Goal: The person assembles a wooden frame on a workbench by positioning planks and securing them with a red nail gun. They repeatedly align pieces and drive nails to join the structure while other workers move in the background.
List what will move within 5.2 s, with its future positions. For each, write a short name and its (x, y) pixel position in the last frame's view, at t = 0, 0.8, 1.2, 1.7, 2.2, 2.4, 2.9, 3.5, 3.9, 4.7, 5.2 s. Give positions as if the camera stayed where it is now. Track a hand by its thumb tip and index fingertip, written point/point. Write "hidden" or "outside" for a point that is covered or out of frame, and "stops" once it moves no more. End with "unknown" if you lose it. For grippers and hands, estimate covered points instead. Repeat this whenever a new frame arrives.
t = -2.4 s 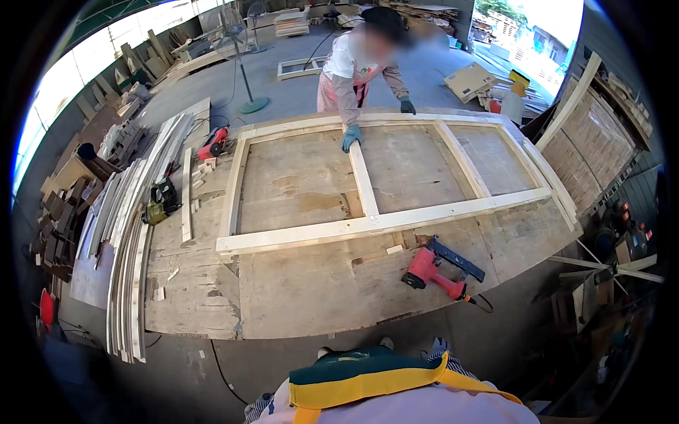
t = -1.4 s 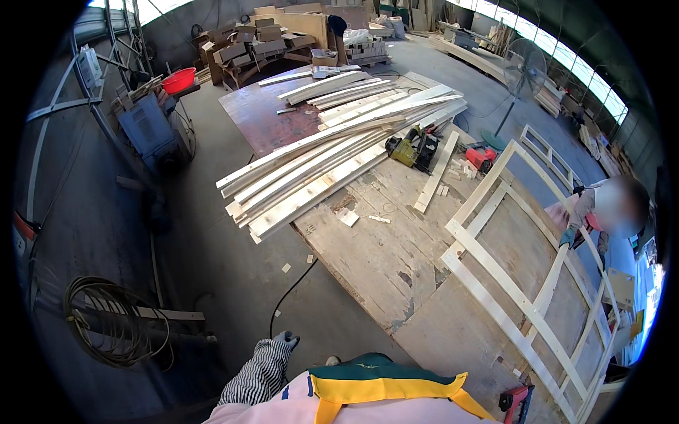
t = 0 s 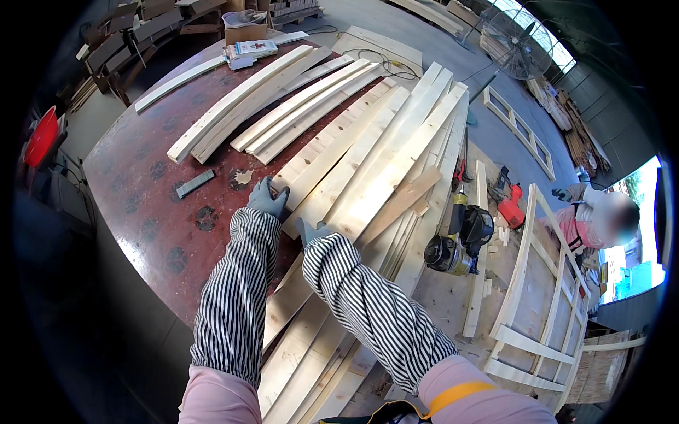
short pale wooden plank: (348, 159) (353, 154) (353, 149) (350, 145) (359, 153) (353, 148) (388, 211) (451, 410) (459, 409) (468, 403) (503, 415)
short knotty wooden plank: (327, 138) (331, 131) (323, 126) (324, 130) (336, 136) (329, 125) (370, 203) outside outside (406, 401) (394, 393)
short pale wooden plank: hidden hidden hidden hidden hidden hidden (311, 173) (347, 296) (372, 310) (334, 312) (334, 312)
short pale wooden plank: hidden hidden hidden hidden hidden hidden hidden (389, 321) (408, 333) (411, 342) (411, 342)
left hand: (288, 191)/(268, 178) (293, 180)/(270, 183) (279, 178)/(276, 183) (280, 184)/(276, 190) (273, 183)/(269, 185) (266, 173)/(266, 172) (307, 281)/(300, 275) outside outside (410, 403)/(400, 403) (405, 407)/(394, 406)
right hand: (301, 217)/(311, 223) (309, 204)/(315, 225) (295, 195)/(296, 216) (288, 190)/(285, 205) (295, 202)/(287, 210) (299, 210)/(291, 215) (337, 303)/(331, 292) outside outside outside/(461, 420) outside

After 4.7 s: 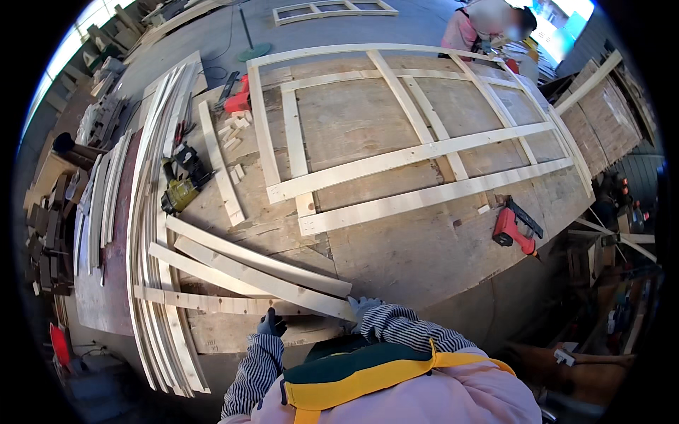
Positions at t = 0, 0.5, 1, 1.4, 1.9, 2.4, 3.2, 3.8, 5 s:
assembled wooden frame: (414, 106) (414, 106) (414, 106) (414, 106) (414, 106) (415, 99) (391, 91) (407, 118) (407, 118)
short pale wooden plank: (265, 280) (329, 273) (381, 262) (366, 260) (357, 268) (341, 254) (308, 147) stops
short knotty wooden plank: (217, 304) (221, 303) (223, 296) (208, 298) (208, 298) (208, 298) (208, 298) (220, 305) (491, 200)
left hand: (271, 307)/(275, 312) (288, 313)/(291, 317) (303, 310)/(302, 316) (310, 323)/(310, 325) (269, 204)/(256, 206) (270, 160)/(271, 174) (271, 161)/(272, 178) (232, 307)/(231, 319) (469, 214)/(462, 219)
right hand: (354, 329)/(356, 299) (418, 318)/(414, 296) (450, 310)/(451, 289) (444, 307)/(443, 292) (438, 331)/(441, 319) (415, 332)/(419, 325) (322, 219)/(339, 200) (320, 305)/(314, 278) (502, 301)/(506, 287)

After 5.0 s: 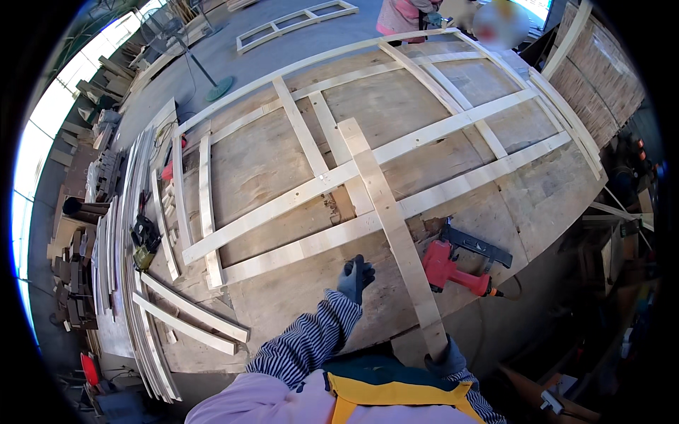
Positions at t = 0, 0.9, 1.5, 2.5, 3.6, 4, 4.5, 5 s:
red nail gun: (450, 268) (450, 268) (450, 268) (450, 268) (450, 268) (450, 268) (498, 247) (574, 178)
assembled wooden frame: (355, 117) (340, 102) (314, 119) outside stops
short knotty wooden plank: (395, 231) (406, 228) (336, 150) stops
short pale wooden plank: (182, 326) (182, 326) (182, 326) (195, 320) (219, 329) (218, 335) (349, 207) (469, 107)
short pale wooden plank: (194, 310) (194, 310) (194, 310) (182, 309) (202, 335) (210, 337) (334, 159) (469, 95)
left hand: (359, 256)/(361, 260) (267, 178)/(274, 176) (283, 215)/(286, 217) (231, 346)/(217, 354) (263, 344)/(266, 346) (310, 367)/(295, 369) (428, 288)/(403, 281) (526, 171)/(506, 168)
right hand: (426, 355)/(438, 336) (430, 340)/(445, 317) (374, 258)/(382, 233) (274, 354)/(273, 334) (450, 316)/(460, 295) (452, 276)/(455, 265) (513, 270)/(505, 257) (577, 206)/(578, 197)

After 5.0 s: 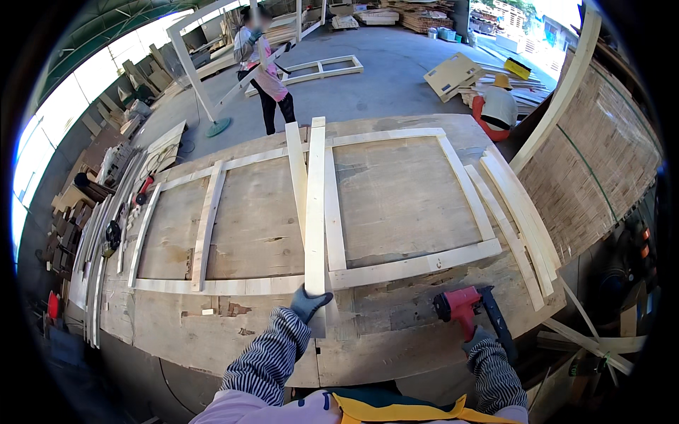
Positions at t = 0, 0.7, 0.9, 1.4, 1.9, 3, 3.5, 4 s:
red nail gun: (467, 311) (484, 301) stops
short pale wooden plank: (316, 207) (362, 223) (382, 237) (407, 222) (468, 184) (472, 185) stops
short pale wooden plank: (300, 196) (334, 215) (334, 215) (335, 215) (330, 211) (327, 213) (328, 210) (336, 207)
left hand: (331, 294)/(319, 283) (375, 280)/(363, 276) (406, 294)/(403, 297) (352, 291)/(327, 281) (345, 296)/(318, 283) (335, 295)/(317, 285) (340, 280)/(333, 280) (342, 262)/(343, 262)
right hand: (462, 346)/(478, 332) (435, 331)/(441, 321) (407, 311)/(407, 307) (428, 313)/(435, 303) (479, 241)/(486, 235) (490, 236)/(486, 238) (492, 249)/(502, 239) (498, 291)/(507, 276)

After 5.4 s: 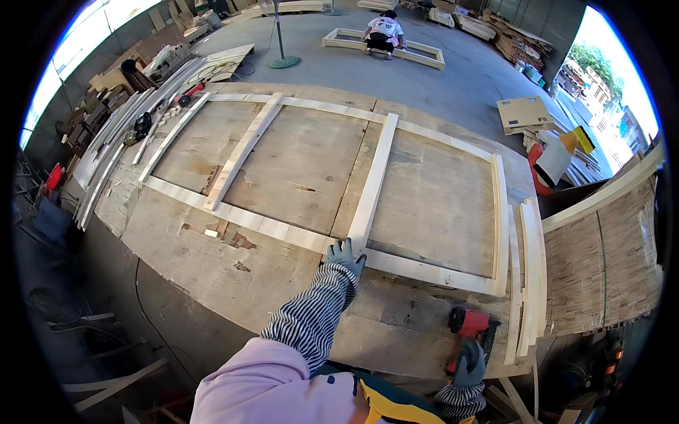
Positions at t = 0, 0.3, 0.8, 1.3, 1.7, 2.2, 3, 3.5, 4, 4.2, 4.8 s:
long pale wooden plank: hidden hidden hidden outside outside outside (571, 422) hidden (397, 301) (365, 314) (263, 274)
long pale wooden plank: hidden hidden hidden hidden outside outside (563, 423) hidden (393, 313) (343, 303) (264, 281)
left hand: (363, 261)/(345, 241) (322, 355)/(315, 336) (294, 368)/(281, 360) (303, 330)/(294, 322) (363, 321)/(356, 311) (419, 362)/(411, 350) (401, 388)/(393, 372) (541, 407)/(566, 378) (446, 351)/(456, 321) (358, 324)/(368, 313) (284, 289)/(299, 282)
right hand: (463, 356)/(474, 344) (583, 411)/(575, 401) unknown

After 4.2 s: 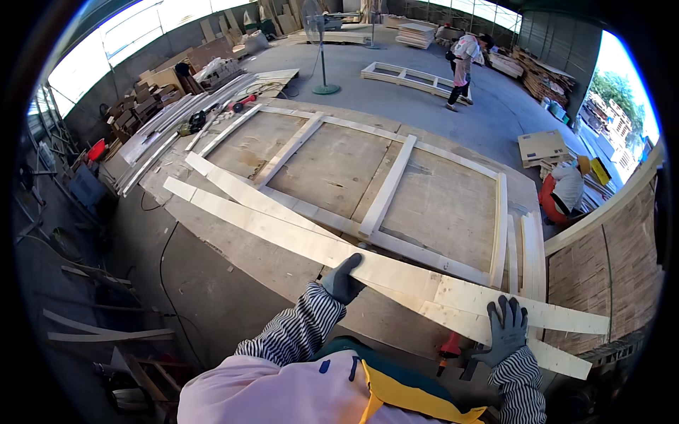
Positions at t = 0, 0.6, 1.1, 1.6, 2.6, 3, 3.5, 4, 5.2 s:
red nail gun: (452, 349) (452, 349) (452, 349) (452, 349) (452, 349) (452, 349) (484, 313) stops
long pale wooden plank: (366, 267) (291, 247) (298, 208) (358, 141) (390, 160) stops
long pale wooden plank: (350, 265) (287, 257) (280, 246) (287, 255) (350, 274) (352, 280) (352, 280) (333, 275) (370, 270)
left hand: (357, 256)/(366, 255) (306, 242)/(318, 242) (281, 221)/(296, 227) (307, 219)/(313, 223) (283, 233)/(282, 239) (314, 256)/(314, 256) (368, 314)/(364, 306) (365, 283)/(371, 262) (353, 241)/(362, 223)
right hand: (472, 354)/(495, 306) (413, 323)/(421, 295) (384, 263)/(391, 251) (390, 139)/(397, 118) (373, 270)/(385, 251) (426, 338)/(449, 332) (446, 352)/(462, 346) (486, 341)/(499, 335) (488, 292)/(503, 292)

